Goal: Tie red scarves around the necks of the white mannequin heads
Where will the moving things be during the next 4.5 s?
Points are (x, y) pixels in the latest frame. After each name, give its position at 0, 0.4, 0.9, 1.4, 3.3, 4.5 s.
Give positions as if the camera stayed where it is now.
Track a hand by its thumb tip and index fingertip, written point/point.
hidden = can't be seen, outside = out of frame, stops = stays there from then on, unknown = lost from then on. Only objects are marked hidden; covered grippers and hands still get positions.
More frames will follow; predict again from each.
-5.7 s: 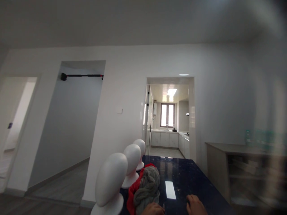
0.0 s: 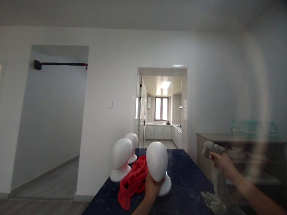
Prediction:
grey scarf: hidden (212, 195) (192, 201) (184, 205) (172, 207) (169, 209)
left hand: (164, 179)/(156, 169) (163, 186)/(153, 172) (157, 193)/(156, 195) (166, 197)/(175, 205) (157, 196)/(153, 197) (154, 192)/(159, 194)

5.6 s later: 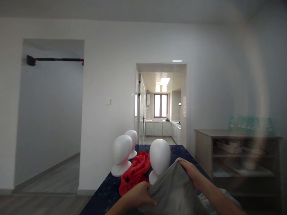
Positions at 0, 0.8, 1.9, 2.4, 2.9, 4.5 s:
grey scarf: (174, 191) (168, 190) (163, 190) (161, 200) (195, 211) (157, 205)
left hand: (157, 204)/(156, 197) (150, 172)/(155, 172) (142, 173)/(147, 180) (139, 173)/(141, 174) (144, 196)/(142, 180) (144, 172)/(144, 174)
right hand: (178, 161)/(175, 163) (177, 174)/(173, 174) (179, 172)/(179, 171) (177, 189)/(175, 186) outside outside

